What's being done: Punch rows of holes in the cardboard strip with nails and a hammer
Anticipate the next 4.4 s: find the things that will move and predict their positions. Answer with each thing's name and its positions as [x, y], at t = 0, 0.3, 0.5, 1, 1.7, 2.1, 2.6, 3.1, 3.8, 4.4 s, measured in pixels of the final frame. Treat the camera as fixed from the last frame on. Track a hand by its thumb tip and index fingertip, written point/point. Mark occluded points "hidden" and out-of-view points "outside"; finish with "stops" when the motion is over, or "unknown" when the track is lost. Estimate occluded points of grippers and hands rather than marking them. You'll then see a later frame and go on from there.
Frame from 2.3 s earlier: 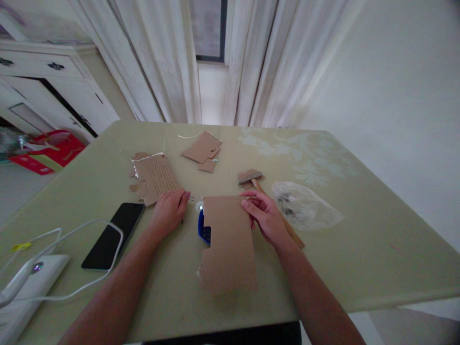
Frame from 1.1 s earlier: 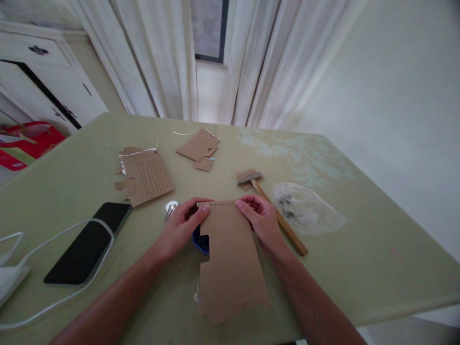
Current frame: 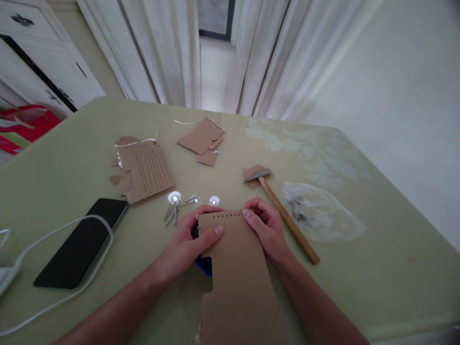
large notched cardboard strip: [237, 278] [235, 278] [235, 278] [232, 280] [234, 283] [234, 283] [234, 284] [234, 286] stops
steel nail: hidden hidden hidden hidden hidden hidden [201, 210] [212, 217] [211, 221] [210, 222]
right hand: [241, 209]/[245, 214] [239, 212]/[245, 218] [239, 213]/[246, 218] [241, 211]/[247, 218] [236, 214]/[248, 218] [236, 214]/[248, 218] [235, 215]/[246, 218] stops

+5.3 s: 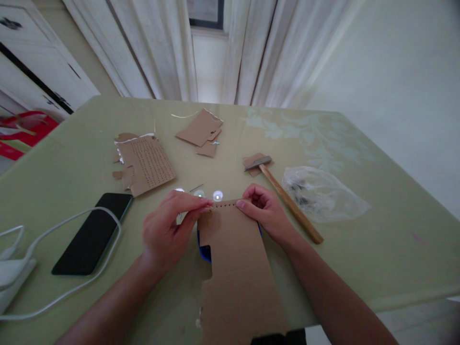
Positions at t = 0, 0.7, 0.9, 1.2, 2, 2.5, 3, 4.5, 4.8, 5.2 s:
large notched cardboard strip: [238, 268] [239, 269] [238, 269] [238, 269] [238, 269] [239, 269] [239, 270] [236, 296] stops
wooden-handled hammer: [285, 198] [285, 198] [285, 198] [285, 198] [285, 198] [285, 198] [285, 198] [287, 190] [286, 217] [284, 217]
left hand: [203, 206]/[209, 207] [200, 205]/[207, 208] [201, 206]/[209, 208] [201, 206]/[208, 209] [201, 207]/[209, 209] [200, 208]/[208, 210] [204, 209]/[211, 213] [216, 202]/[218, 201] stops
right hand: [234, 202]/[247, 205] [234, 202]/[246, 205] [234, 202]/[247, 206] [235, 202]/[247, 205] [234, 202]/[247, 206] [234, 202]/[247, 205] [234, 202]/[247, 205] [279, 184]/[272, 182] [268, 216]/[260, 207] [263, 215]/[261, 217]

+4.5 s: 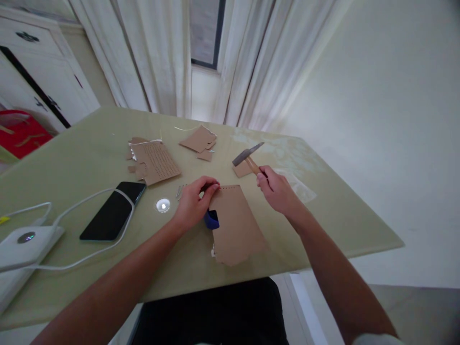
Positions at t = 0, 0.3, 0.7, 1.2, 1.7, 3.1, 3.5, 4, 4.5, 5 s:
large notched cardboard strip: [235, 222] [235, 222] [235, 222] [237, 223] [241, 221] [231, 230] [231, 230] [231, 230] [227, 237] [228, 237]
wooden-handled hammer: [264, 179] [261, 180] [260, 180] [254, 191] [256, 190] [257, 193] [254, 195] [250, 197] [246, 198] [245, 198]
steel nail: [201, 179] [201, 179] [201, 179] [201, 179] [201, 179] [201, 179] [201, 177] [217, 174] [217, 183] [217, 186]
left hand: [217, 186]/[218, 187] [217, 186]/[218, 188] [218, 186]/[219, 188] [217, 187]/[217, 189] [219, 190]/[218, 189] [192, 180]/[190, 180] [194, 182]/[193, 185] [206, 179]/[204, 179] [210, 182]/[209, 183] [211, 184]/[210, 184]
right hand: [258, 175]/[254, 176] [252, 179]/[248, 181] [250, 179]/[248, 186] [245, 184]/[244, 189] [245, 185]/[247, 194] [247, 171]/[243, 171] [242, 173]/[237, 174] [234, 183]/[232, 179] [228, 190]/[228, 182] [228, 190]/[228, 183]

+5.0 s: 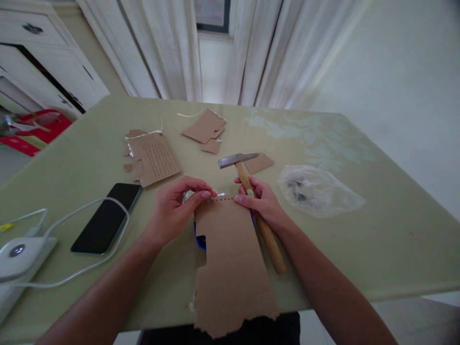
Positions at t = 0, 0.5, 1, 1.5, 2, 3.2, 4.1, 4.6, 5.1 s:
wooden-handled hammer: [257, 210] [256, 210] [256, 210] [256, 210] [256, 210] [256, 209] [276, 202] [287, 197] [272, 207]
left hand: [209, 191]/[209, 191] [211, 193]/[210, 193] [210, 191]/[211, 191] [210, 192]/[211, 192] [210, 191]/[210, 191] [213, 194]/[211, 196] [219, 198]/[217, 200] [221, 202]/[220, 199] [226, 211]/[224, 198]
right hand: [233, 198]/[235, 184] [232, 198]/[235, 184] [232, 197]/[235, 184] [232, 197]/[235, 185] [232, 197]/[235, 184] [233, 195]/[235, 184] [251, 205]/[262, 209] [256, 199]/[271, 206] [250, 208]/[259, 215]

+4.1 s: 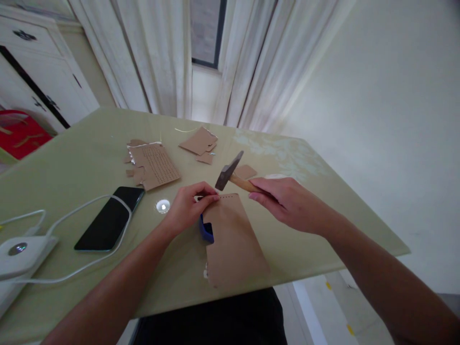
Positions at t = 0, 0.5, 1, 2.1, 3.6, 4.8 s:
wooden-handled hammer: [262, 193] [269, 186] [260, 197] [257, 202] [251, 203] [250, 203]
left hand: [219, 196]/[216, 199] [221, 199]/[219, 198] [225, 206]/[221, 197] [194, 176]/[192, 179] [185, 193]/[186, 193] [214, 195]/[215, 196]
right hand: [247, 195]/[253, 199] [252, 187]/[260, 194] [245, 198]/[251, 204] [248, 174]/[241, 178] [242, 179]/[234, 181] [241, 180]/[234, 182]

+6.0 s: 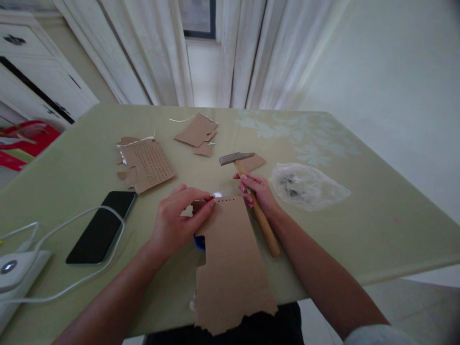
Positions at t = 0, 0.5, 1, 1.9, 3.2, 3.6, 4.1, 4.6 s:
large notched cardboard strip: [229, 259] [231, 252] [231, 252] [234, 249] [237, 257] [232, 255] stops
wooden-handled hammer: [255, 202] [277, 191] [275, 203] [275, 201] [261, 205] [264, 213] [258, 210] [258, 210]
left hand: [212, 200]/[212, 203] [215, 200]/[217, 198] [217, 201]/[220, 199] [216, 202]/[218, 201] [225, 212]/[224, 205] [215, 196]/[226, 202] [221, 206]/[229, 206] [214, 199]/[222, 199]
right hand: [240, 176]/[235, 177] [259, 184]/[255, 188] [256, 200]/[258, 204] [255, 196]/[259, 205] [241, 203]/[239, 205] [255, 179]/[247, 184] [246, 183]/[237, 187] [244, 183]/[236, 188]

